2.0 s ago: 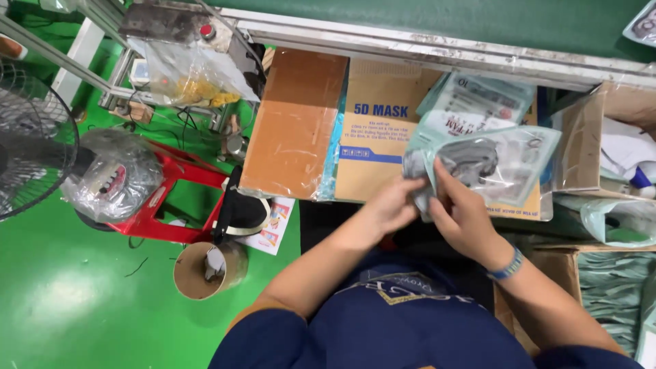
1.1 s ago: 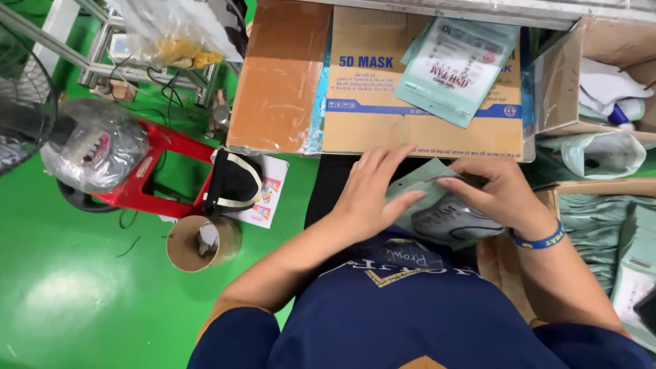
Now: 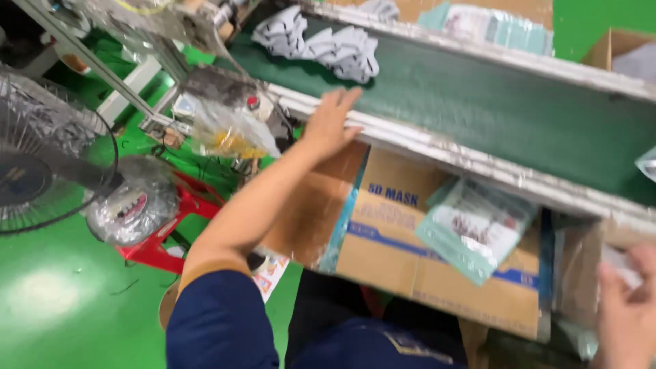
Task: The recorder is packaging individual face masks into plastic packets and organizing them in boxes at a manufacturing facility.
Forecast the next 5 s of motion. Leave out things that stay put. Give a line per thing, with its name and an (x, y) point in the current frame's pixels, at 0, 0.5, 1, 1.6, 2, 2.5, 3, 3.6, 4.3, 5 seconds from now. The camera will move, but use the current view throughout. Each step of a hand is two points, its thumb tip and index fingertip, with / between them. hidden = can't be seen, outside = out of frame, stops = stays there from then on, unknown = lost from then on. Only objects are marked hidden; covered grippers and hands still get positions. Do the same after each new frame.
mint green plastic mask packet: (478, 228) (478, 228) (478, 228) (478, 228) (478, 228) (478, 228) (492, 231) (486, 269) (444, 297) (454, 324)
stack of grey face masks: (341, 52) (358, 51) (428, 218) (389, 278) (394, 269) (421, 308) (448, 307) (435, 273) (441, 302) (454, 334)
left hand: (363, 131)/(359, 92) (366, 64)/(365, 59) (407, 240)/(395, 194) (378, 274)/(386, 245) (384, 271)/(387, 237) (389, 316)/(402, 281) (428, 298)/(450, 272) (408, 264)/(431, 251) (423, 290)/(436, 291) (430, 307)/(427, 297)
right hand: (611, 267)/(629, 259) (484, 230)/(483, 219) (427, 245)/(434, 228) (393, 289)/(400, 255) (396, 270)/(397, 246) (410, 302)/(414, 280) (465, 258)/(468, 256) (469, 263)/(459, 252) (416, 320)/(410, 293) (448, 305)/(449, 300)

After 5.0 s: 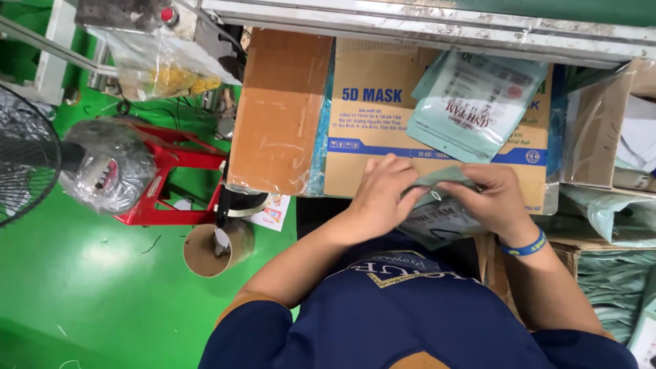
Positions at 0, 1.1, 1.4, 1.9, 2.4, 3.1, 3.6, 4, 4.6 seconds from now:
mint green plastic mask packet: (476, 106) (476, 106) (476, 106) (476, 106) (476, 106) (476, 106) (476, 106) (482, 96) (463, 128)
stack of grey face masks: hidden outside outside (412, 137) (377, 159) (414, 150) (383, 177) (444, 191) (415, 163)
left hand: (423, 197)/(419, 188) outside outside (386, 164)/(368, 82) (378, 167)/(374, 129) (388, 200)/(388, 124) (369, 183)/(373, 155) (435, 188)/(450, 136) (401, 162)/(413, 147)

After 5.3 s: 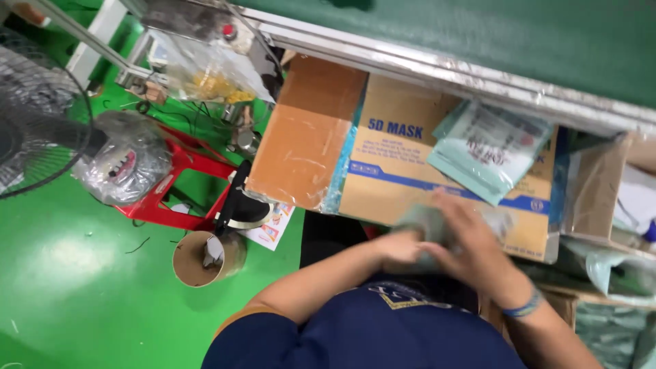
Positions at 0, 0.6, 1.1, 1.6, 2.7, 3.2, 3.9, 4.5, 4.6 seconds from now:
mint green plastic mask packet: (451, 234) (451, 257) (592, 137) hidden hidden hidden hidden hidden hidden
stack of grey face masks: (437, 230) (449, 265) hidden hidden hidden hidden hidden hidden hidden
stack of grey face masks: outside outside outside outside (400, 179) (402, 178) (418, 174) (403, 185) (401, 185)
left hand: (436, 252)/(443, 244) (434, 242)/(432, 236) (412, 161)/(411, 137) (343, 3)/outside (392, 203)/(398, 149) (394, 199)/(395, 151) (399, 171)/(388, 167) (390, 191)/(393, 160) (394, 195)/(394, 158)
right hand: (419, 246)/(427, 202) (458, 236)/(461, 229) (582, 171)/(582, 175) unknown

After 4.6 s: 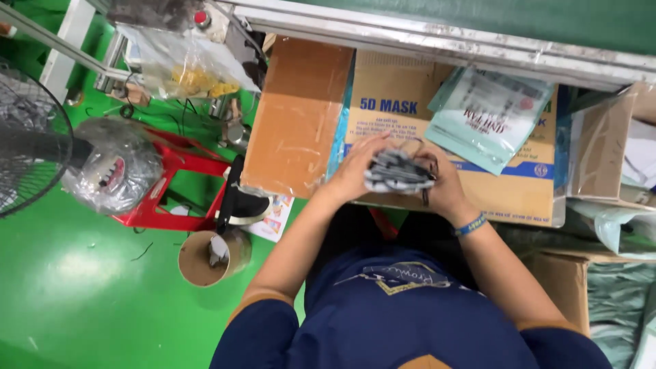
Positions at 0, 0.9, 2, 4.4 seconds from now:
mint green plastic mask packet: (490, 119) (490, 119) (515, 142) hidden
stack of grey face masks: (398, 172) (407, 182) (450, 141) hidden
left hand: (393, 183)/(389, 145) (394, 178)/(401, 152) (435, 155)/(442, 141) outside
right hand: (400, 194)/(407, 164) (474, 156)/(476, 146) (438, 161)/(442, 125) (619, 126)/(622, 121)

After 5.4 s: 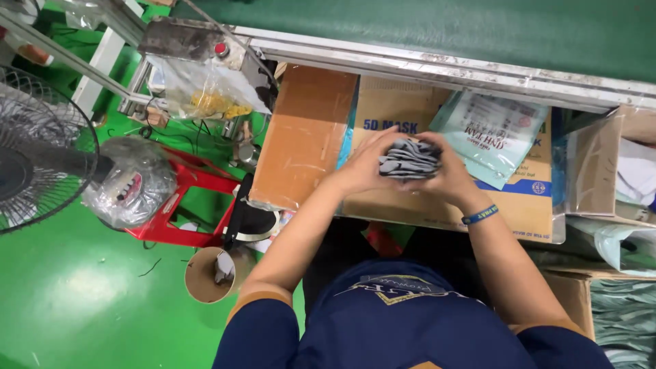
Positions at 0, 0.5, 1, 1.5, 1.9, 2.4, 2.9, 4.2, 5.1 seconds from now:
mint green plastic mask packet: (494, 135) (494, 135) (494, 135) (494, 135) (494, 135) (483, 124) (483, 149) (448, 219) (432, 241)
stack of grey face masks: (410, 161) (399, 180) (398, 167) (398, 174) (412, 190) (445, 208) (446, 195) (449, 229) (435, 245)
left hand: (398, 185)/(406, 138) (392, 188)/(390, 156) (388, 180)/(393, 154) (389, 175)/(389, 152) (397, 215)/(402, 191) (432, 205)/(455, 163) (428, 201)/(438, 188) (431, 203)/(425, 166) (411, 224)/(415, 217)
right hand: (404, 185)/(419, 137) (407, 191)/(408, 147) (428, 171)/(426, 161) (406, 183)/(410, 158) (406, 221)/(414, 176) (458, 166)/(458, 157) (468, 141)/(454, 137) (460, 201)/(455, 195) (465, 228)/(457, 210)

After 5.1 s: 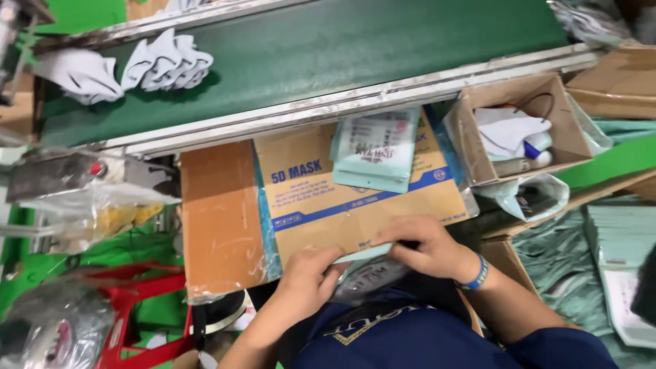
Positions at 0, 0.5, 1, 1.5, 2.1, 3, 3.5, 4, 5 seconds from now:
mint green plastic mask packet: (376, 149) (376, 149) (376, 149) (376, 149) (376, 149) (376, 149) (376, 149) (376, 149) (388, 140)
stack of grey face masks: (169, 64) (169, 64) (169, 38) (279, 85) (337, 190) (325, 210) (338, 199) (307, 213) (338, 183)
left hand: (344, 267)/(344, 259) (296, 196)/(284, 169) (189, 65)/(175, 31) (266, 85)/(237, 57) (339, 224)/(316, 153) (322, 222)/(307, 185) (331, 208)/(317, 181) (295, 213)/(291, 189) (340, 184)/(338, 173)

